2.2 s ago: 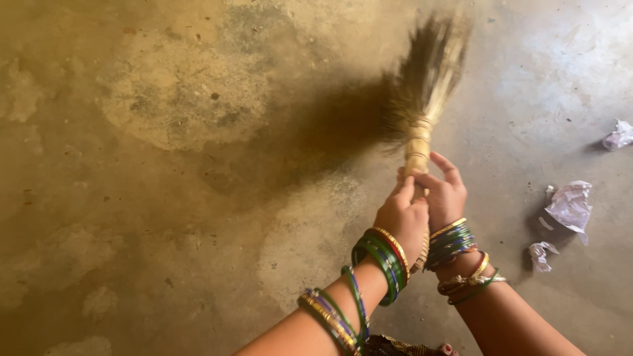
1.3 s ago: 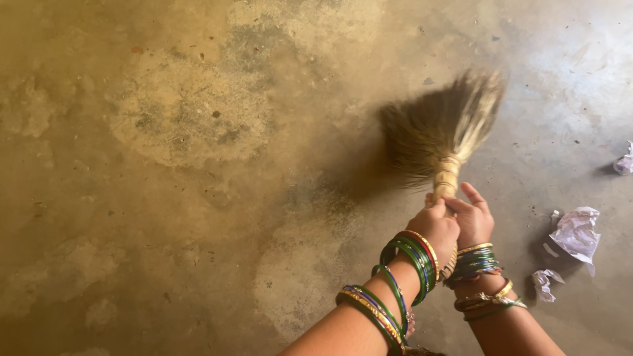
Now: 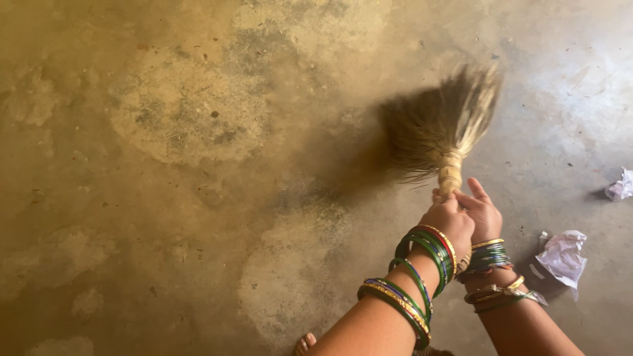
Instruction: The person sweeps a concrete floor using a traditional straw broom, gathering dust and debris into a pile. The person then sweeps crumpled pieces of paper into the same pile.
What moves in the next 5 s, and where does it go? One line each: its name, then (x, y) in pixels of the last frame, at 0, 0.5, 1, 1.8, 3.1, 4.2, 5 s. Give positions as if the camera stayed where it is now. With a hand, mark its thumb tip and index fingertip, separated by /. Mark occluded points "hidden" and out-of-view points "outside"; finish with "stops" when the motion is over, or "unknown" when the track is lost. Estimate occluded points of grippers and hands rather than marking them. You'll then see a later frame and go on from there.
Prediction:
straw hand broom: (451, 144) (455, 110) (402, 108) (413, 84) (428, 77) (445, 67) (406, 41)
left hand: (459, 213)/(449, 190) (467, 201)/(452, 175) (426, 185)/(415, 161) (426, 176)/(414, 146) (434, 164)/(424, 136) (454, 122)/(440, 114) (422, 93)/(413, 87)
right hand: (460, 190)/(471, 179) (463, 175)/(466, 161) (427, 163)/(428, 150) (422, 147)/(408, 136) (435, 142)/(431, 131) (456, 127)/(450, 121) (420, 94)/(414, 92)

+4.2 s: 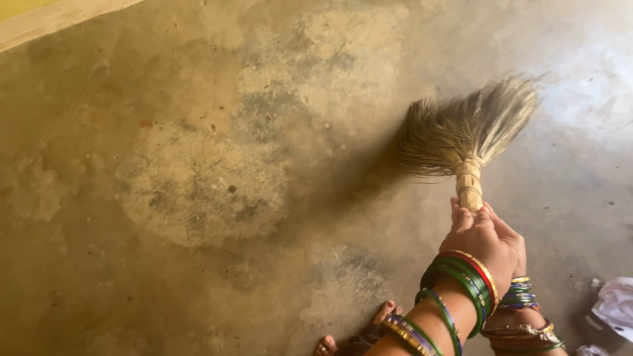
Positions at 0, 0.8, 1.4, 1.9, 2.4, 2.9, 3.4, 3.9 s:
straw hand broom: (467, 153) (421, 129) (473, 142) (403, 105) (452, 156) (455, 122) (405, 111) (463, 144)
left hand: (492, 225)/(470, 206) (449, 190)/(436, 176) (488, 210)/(475, 190) (424, 172)/(411, 155) (469, 208)/(454, 202) (462, 198)/(451, 175) (424, 185)/(412, 159) (480, 199)/(466, 194)
right hand: (489, 213)/(479, 199) (443, 179)/(434, 171) (479, 200)/(469, 190) (412, 158)/(402, 151) (466, 207)/(457, 200) (453, 184)/(442, 176) (408, 157)/(395, 150) (470, 201)/(460, 194)

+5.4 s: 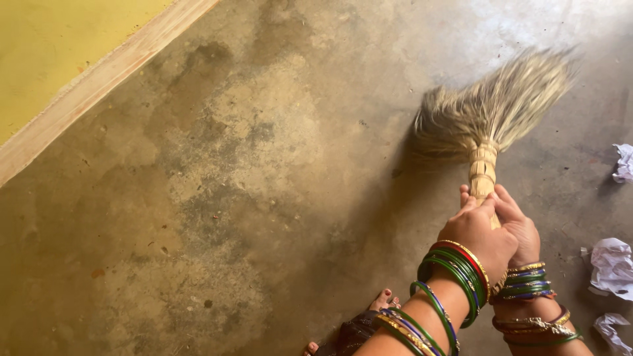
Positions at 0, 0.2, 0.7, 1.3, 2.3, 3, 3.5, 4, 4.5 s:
straw hand broom: (483, 133) (469, 112) (432, 128) (498, 117) (495, 132) (442, 82) (475, 122) (529, 119) (495, 106)
left hand: (498, 224)/(490, 195) (483, 216)/(470, 179) (463, 207)/(445, 180) (515, 209)/(497, 174) (504, 207)/(497, 186) (446, 155)/(440, 137) (478, 191)/(469, 175) (515, 203)/(509, 179) (504, 166)/(497, 151)
right hand: (492, 197)/(488, 179) (478, 179)/(464, 162) (456, 186)/(456, 172) (507, 183)/(494, 168) (497, 187)/(479, 175) (446, 147)/(440, 137) (474, 186)/(472, 177) (515, 191)/(515, 177) (492, 165)/(489, 158)

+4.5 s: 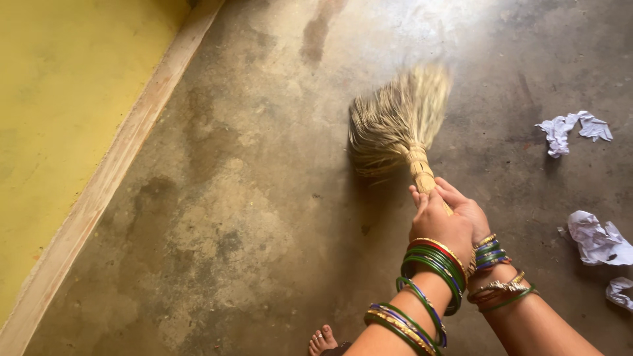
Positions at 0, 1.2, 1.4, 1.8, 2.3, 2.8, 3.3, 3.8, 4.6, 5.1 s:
straw hand broom: (410, 141) (482, 173) (468, 201) (501, 211) (490, 222) (502, 237) (540, 240) (527, 260) (586, 239) (578, 234)
left hand: (447, 207)/(435, 188) (507, 274)/(494, 241) (490, 286)/(479, 261) (523, 312)/(511, 277) (484, 346)/(479, 302) (507, 345)/(499, 303) outside/(530, 327) outside/(523, 350) outside/(575, 311) (562, 329)/(558, 304)
right hand: (441, 189)/(436, 176) (493, 241)/(488, 223) (481, 263)/(478, 245) (513, 280)/(513, 262) (487, 301)/(490, 280) (506, 309)/(511, 290) (541, 340)/(538, 311) (553, 347)/(548, 321) (580, 315)/(585, 291) (553, 297)/(576, 283)

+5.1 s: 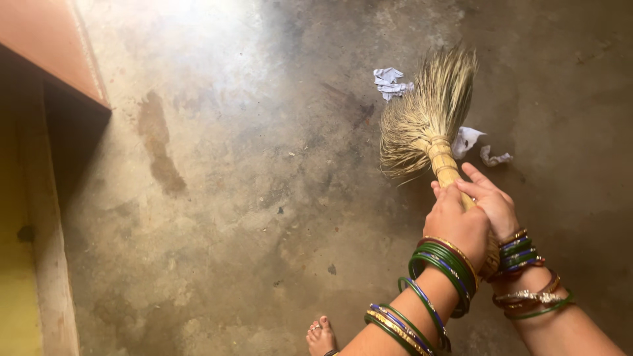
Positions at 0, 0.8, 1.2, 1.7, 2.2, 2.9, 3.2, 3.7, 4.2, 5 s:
straw hand broom: (435, 136) (489, 170) (517, 201) (570, 250) (594, 272) (586, 297) (579, 303) outside outside (369, 229)
left hand: (474, 202)/(462, 188) (518, 269)/(504, 236) (542, 317)/(526, 276) outside/(565, 335) outside outside outside outside outside (317, 288)/(339, 269)
right hand: (460, 183)/(464, 162) (506, 235)/(514, 213) (524, 271)/(536, 250) (566, 327)/(578, 306) (587, 350)/(599, 332) outside outside outside outside (338, 262)/(347, 253)

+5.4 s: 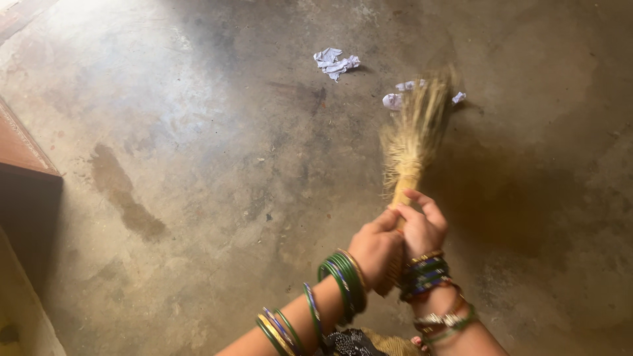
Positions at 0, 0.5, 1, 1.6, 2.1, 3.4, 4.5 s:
straw hand broom: (411, 156) (488, 182) (394, 161) (408, 142) (442, 169) (496, 133) (474, 118)
small twisted paper scrap: (458, 98) (458, 98) (458, 98) (458, 98) (458, 98) (463, 112) hidden
left hand: (399, 235)/(402, 209) (458, 250)/(462, 230) (385, 219)/(391, 207) (408, 210)/(405, 191) (435, 220)/(435, 208) (505, 197)/(490, 177) (493, 182)/(477, 159)
right hand: (401, 205)/(406, 193) (465, 226)/(473, 216) (387, 203)/(391, 193) (412, 186)/(419, 176) (440, 205)/(453, 207) (493, 178)/(510, 168) (478, 166)/(491, 154)

